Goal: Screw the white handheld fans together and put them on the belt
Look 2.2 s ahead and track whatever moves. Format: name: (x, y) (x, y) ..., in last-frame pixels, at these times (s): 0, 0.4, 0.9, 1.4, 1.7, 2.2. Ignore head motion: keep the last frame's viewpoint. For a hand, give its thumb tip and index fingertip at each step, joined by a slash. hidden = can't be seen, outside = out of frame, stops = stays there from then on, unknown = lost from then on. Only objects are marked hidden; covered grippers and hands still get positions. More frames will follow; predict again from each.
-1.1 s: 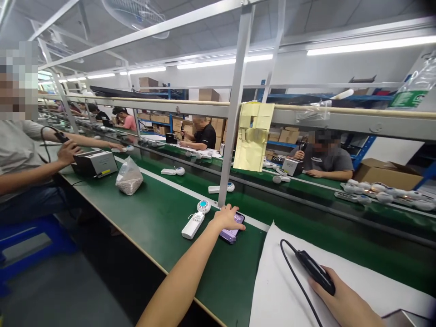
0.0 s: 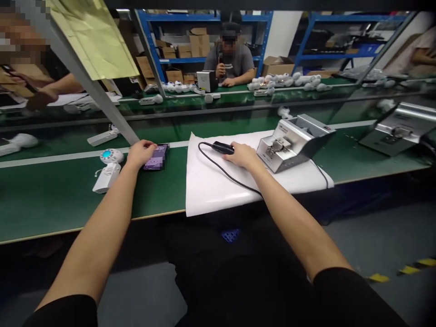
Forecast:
black smartphone: (156, 157) (155, 156) (158, 156) (147, 162) (146, 161) (144, 164)
left hand: (157, 146)/(152, 145) (154, 149)/(148, 147) (161, 151)/(153, 146) (154, 157)/(144, 152) (161, 160)/(153, 153) (178, 169)/(173, 166)

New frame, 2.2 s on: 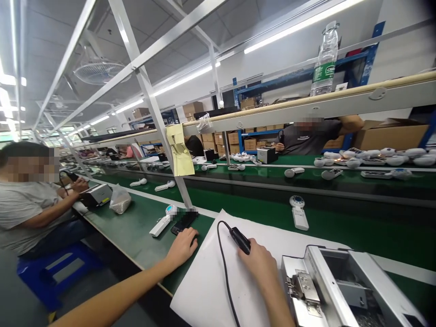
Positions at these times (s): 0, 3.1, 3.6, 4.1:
black corded electric screwdriver: (241, 241) hidden hidden (260, 240)
white handheld fan with blue center: (298, 213) (257, 272) stops
left hand: (200, 240)/(199, 234) (243, 312)/(240, 310) stops

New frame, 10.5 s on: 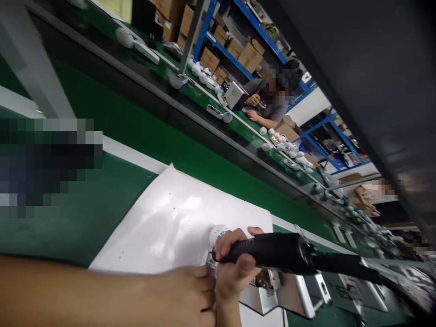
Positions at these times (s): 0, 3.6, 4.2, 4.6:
black corded electric screwdriver: (262, 252) hidden hidden (320, 284)
white handheld fan with blue center: (215, 250) (188, 144) stops
left hand: outside/(208, 322) (208, 248)/(227, 229) (215, 240)/(227, 217) (214, 231)/(224, 217)

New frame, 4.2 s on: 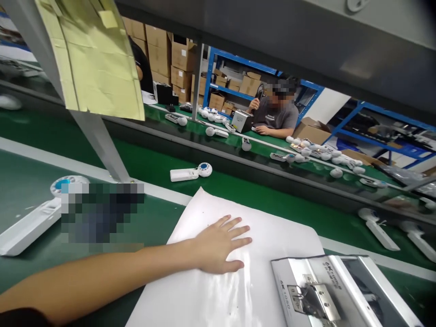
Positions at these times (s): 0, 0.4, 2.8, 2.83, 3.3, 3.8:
black corded electric screwdriver: hidden outside hidden hidden (377, 299) (397, 319)
left hand: (243, 269)/(253, 241) (241, 259)/(250, 242) unknown

